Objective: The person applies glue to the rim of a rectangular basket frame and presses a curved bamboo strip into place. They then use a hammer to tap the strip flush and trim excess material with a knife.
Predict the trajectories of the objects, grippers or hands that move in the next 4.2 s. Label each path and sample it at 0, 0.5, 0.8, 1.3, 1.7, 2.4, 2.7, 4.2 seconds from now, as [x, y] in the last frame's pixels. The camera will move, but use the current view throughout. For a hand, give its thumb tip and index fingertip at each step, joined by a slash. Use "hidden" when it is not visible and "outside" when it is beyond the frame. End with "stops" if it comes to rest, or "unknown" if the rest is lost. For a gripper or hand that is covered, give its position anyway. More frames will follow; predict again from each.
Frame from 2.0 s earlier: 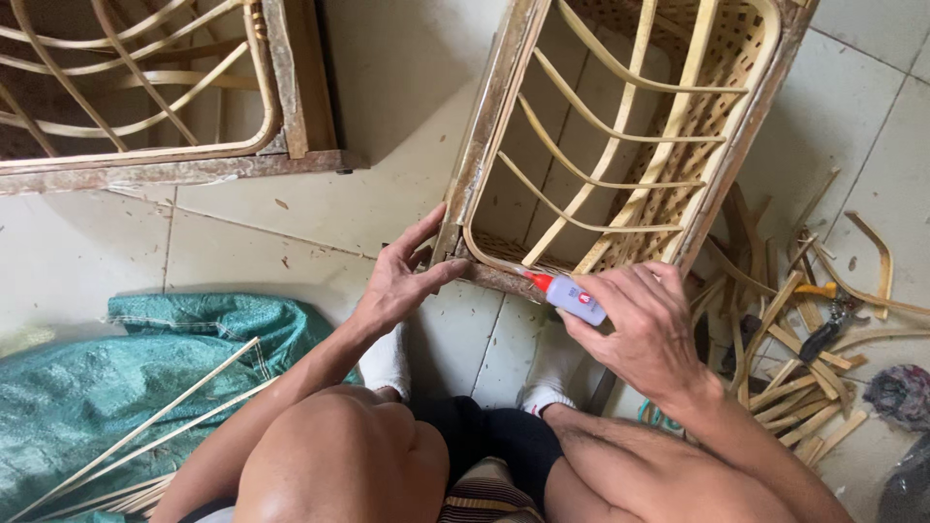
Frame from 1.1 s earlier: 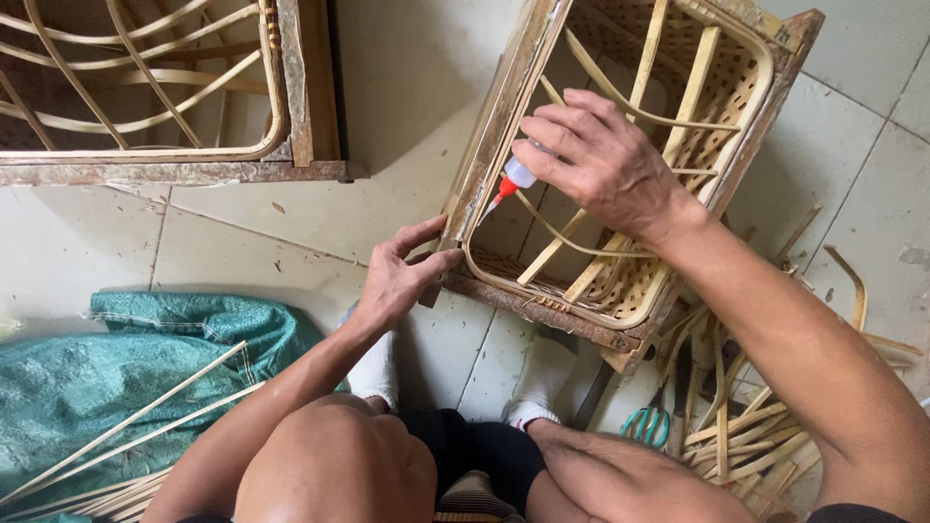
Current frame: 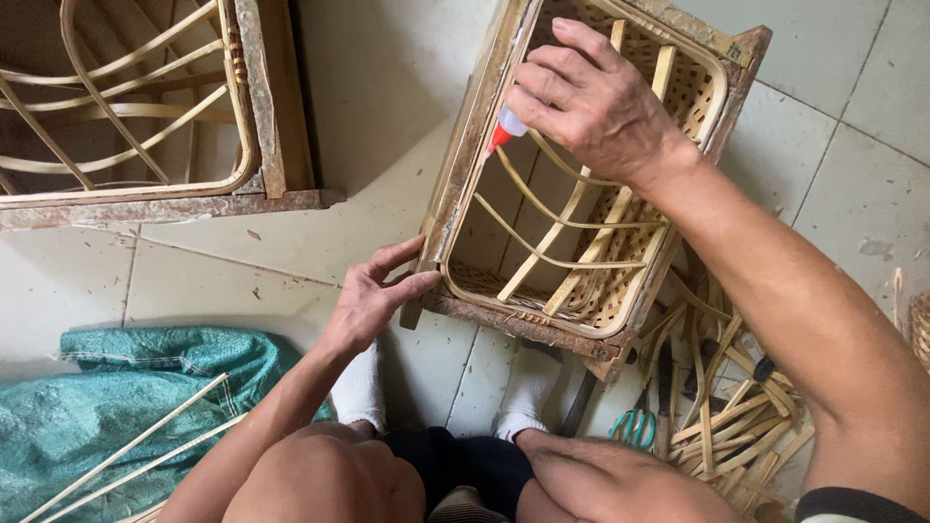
small glue bottle with red cap: [509, 125] [517, 100] [514, 87] outside outside outside outside [723, 53]
left hand: [431, 281]/[425, 239] [429, 278]/[423, 237] [428, 275]/[423, 235] [426, 270]/[421, 229] [425, 268]/[421, 227] [421, 263]/[417, 223] [420, 267]/[416, 225] [422, 273]/[415, 231]
right hand: [529, 97]/[519, 92] [544, 69]/[531, 65] [533, 60]/[525, 52] outside outside outside outside [726, 77]/[745, 46]

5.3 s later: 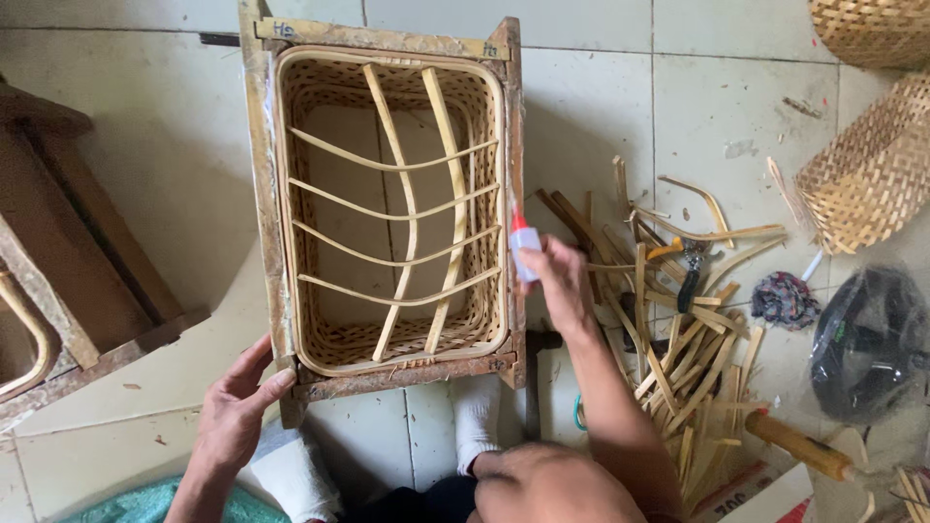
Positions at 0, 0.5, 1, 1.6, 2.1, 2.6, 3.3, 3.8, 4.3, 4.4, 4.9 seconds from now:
small glue bottle with red cap: [525, 248] [520, 196] [521, 332] [524, 382] [523, 386] [532, 417] [518, 397] [512, 403] [475, 399] [463, 401] [420, 401]
left hand: [288, 378]/[274, 335] [291, 376]/[276, 331] [288, 383]/[274, 337] [288, 391]/[276, 344] [289, 394]/[280, 347] [295, 400]/[272, 357] [327, 418]/[275, 360] [328, 415]/[280, 358] [324, 414]/[275, 357] [318, 411]/[275, 355] [307, 406]/[272, 350]
right hand: [526, 248]/[519, 251] [525, 199]/[519, 207] [526, 335]/[515, 334] [527, 384]/[517, 382] [524, 388]/[519, 392] [525, 434]/[527, 409] [532, 407]/[528, 376] [522, 411]/[519, 381] [492, 408]/[482, 379] [478, 409]/[468, 379] [437, 407]/[425, 379]

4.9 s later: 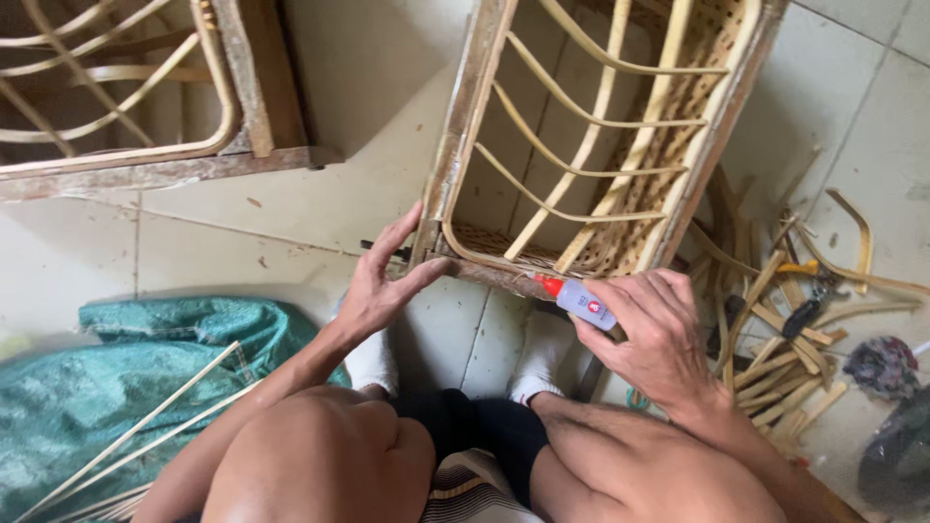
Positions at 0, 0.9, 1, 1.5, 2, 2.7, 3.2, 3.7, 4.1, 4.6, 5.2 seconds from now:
small glue bottle with red cap: [580, 301] [693, 252] [635, 264] [537, 277] [754, 199] [788, 74] stops
wooden mold frame holding a woven bamboo basket: [593, 116] [593, 116] [593, 116] [593, 116] [593, 116] [575, 106] [584, 116] outside [559, 46] [558, 63] [558, 63]
knife with dark blade and long wooden handle: [704, 379] [704, 379] [704, 379] [704, 379] [704, 379] [704, 379] [704, 379] [704, 379] [704, 379] [691, 365] [741, 381]
left hand: [441, 269]/[421, 203] [425, 211]/[426, 177] [432, 217]/[432, 175] [426, 238]/[426, 188] [394, 164]/[408, 150] outside outside outside [374, 232]/[363, 216] [388, 334]/[390, 296] [542, 200]/[544, 204]
right hand: [579, 315]/[586, 283] [677, 273]/[701, 235] [631, 285]/[649, 246] [537, 294]/[543, 267] [736, 218]/[752, 197] [801, 74]/[805, 74] [764, 5]/outside outside [555, 283]/[560, 278] [666, 353]/[671, 352] [718, 361]/[727, 363]

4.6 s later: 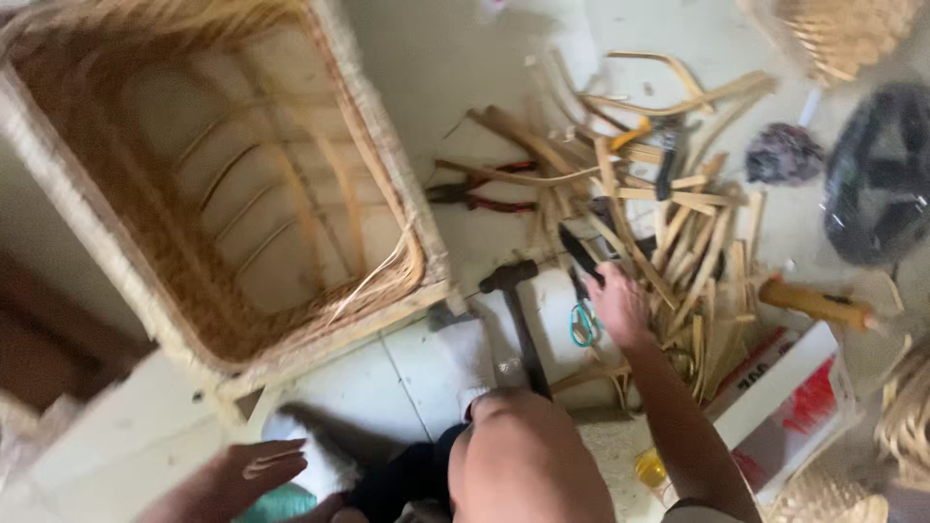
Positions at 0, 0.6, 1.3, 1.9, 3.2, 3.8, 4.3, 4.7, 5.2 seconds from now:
wooden mold frame holding a woven bamboo basket: [225, 174] [225, 174] [225, 174] [225, 174] [219, 167] [278, 210] [303, 239] stops
knife with dark blade and long wooden handle: [603, 282] [623, 288] [537, 309] [591, 278] hidden hidden [590, 369] [563, 364] [548, 380]
left hand: [301, 459]/[295, 420] [295, 305]/[312, 297] [390, 324]/[370, 269] [382, 327]/[373, 281] [304, 367]/[273, 325] [343, 368]/[304, 322] [381, 376]/[350, 362] [432, 363]/[417, 318] [424, 362]/[418, 326]
right hand: [586, 280]/[592, 274] [606, 276]/[614, 272] [511, 309]/[465, 268] [551, 261]/[545, 230] [448, 475]/[463, 456] outside/[474, 482] [538, 352]/[510, 327] [522, 356]/[488, 329] [523, 361]/[488, 337]

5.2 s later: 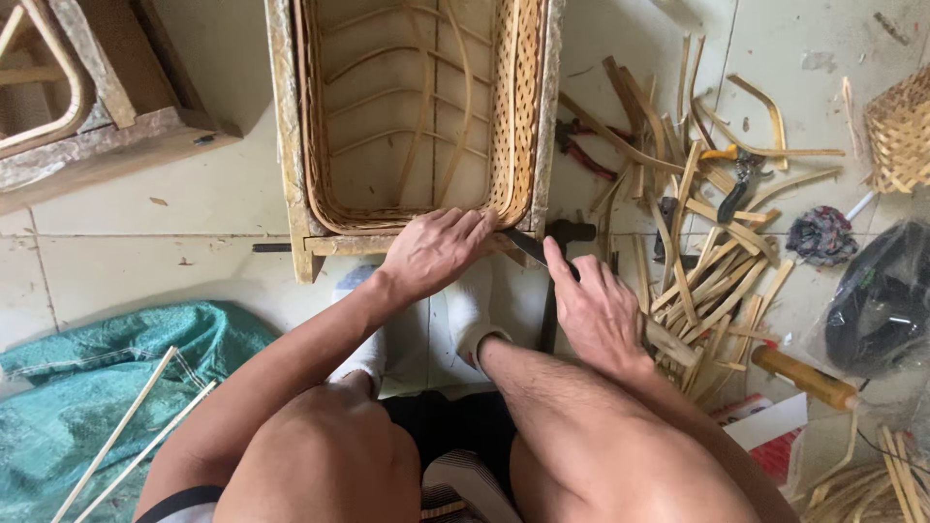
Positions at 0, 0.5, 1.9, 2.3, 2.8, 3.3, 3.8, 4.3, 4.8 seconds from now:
wooden mold frame holding a woven bamboo basket: [416, 87] [414, 86] [424, 68] [442, 60] [438, 64] [418, 63] [425, 74] [431, 33] [435, 22]
knife with dark blade and long wooden handle: [599, 293] [631, 298] hidden [432, 286] [415, 308] [585, 101] [673, 168] outside outside
left hand: [478, 246]/[490, 208] [471, 246]/[484, 214] [288, 193]/[265, 150] [324, 197]/[292, 150] [335, 202]/[285, 145] [387, 237]/[367, 185] [457, 231]/[444, 226] [358, 169]/[315, 113] [333, 159]/[308, 84]
right hand: [568, 281]/[551, 241] [597, 287]/[585, 256] [473, 252]/[452, 210] [377, 274]/[367, 227] [373, 293]/[370, 241] [506, 86]/[494, 20] [617, 134]/[617, 77] [453, 4]/outside outside

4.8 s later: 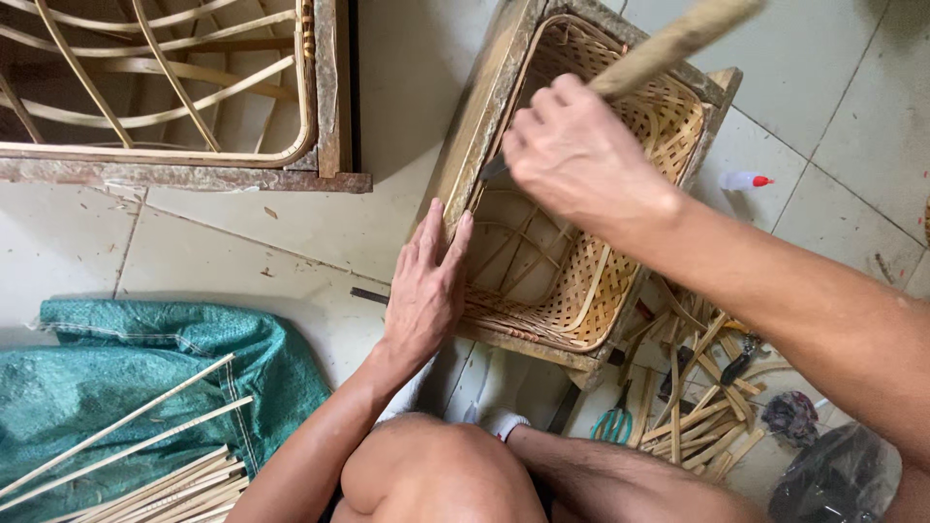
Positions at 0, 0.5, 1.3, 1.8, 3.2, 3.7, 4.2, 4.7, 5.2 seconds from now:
wooden mold frame holding a woven bamboo basket: [570, 189] [566, 190] [558, 191] [554, 190] [551, 194] [522, 206] [523, 203] [541, 192] [534, 195]
knife with dark blade and long wooden handle: [589, 96] [474, 92] [709, 48] [722, 14] [822, 72] [813, 126] [783, 115] [726, 268] [721, 221]
left hand: [451, 271]/[465, 216] [467, 244]/[432, 180] [472, 239]/[430, 184] [492, 149]/[460, 79] [485, 153]/[451, 83] [584, 77]/[609, 20] [617, 103]/[597, 45] [642, 163]/[656, 123] [632, 256]/[613, 209]
right hand: [539, 153]/[551, 132] [457, 76]/[477, 91] [668, 36]/[641, 17] [636, 20]/[632, 17] [728, 62]/[722, 57] [729, 123]/[721, 114] [720, 121]/[714, 126] [713, 205]/[702, 218] [698, 177]/[694, 196]

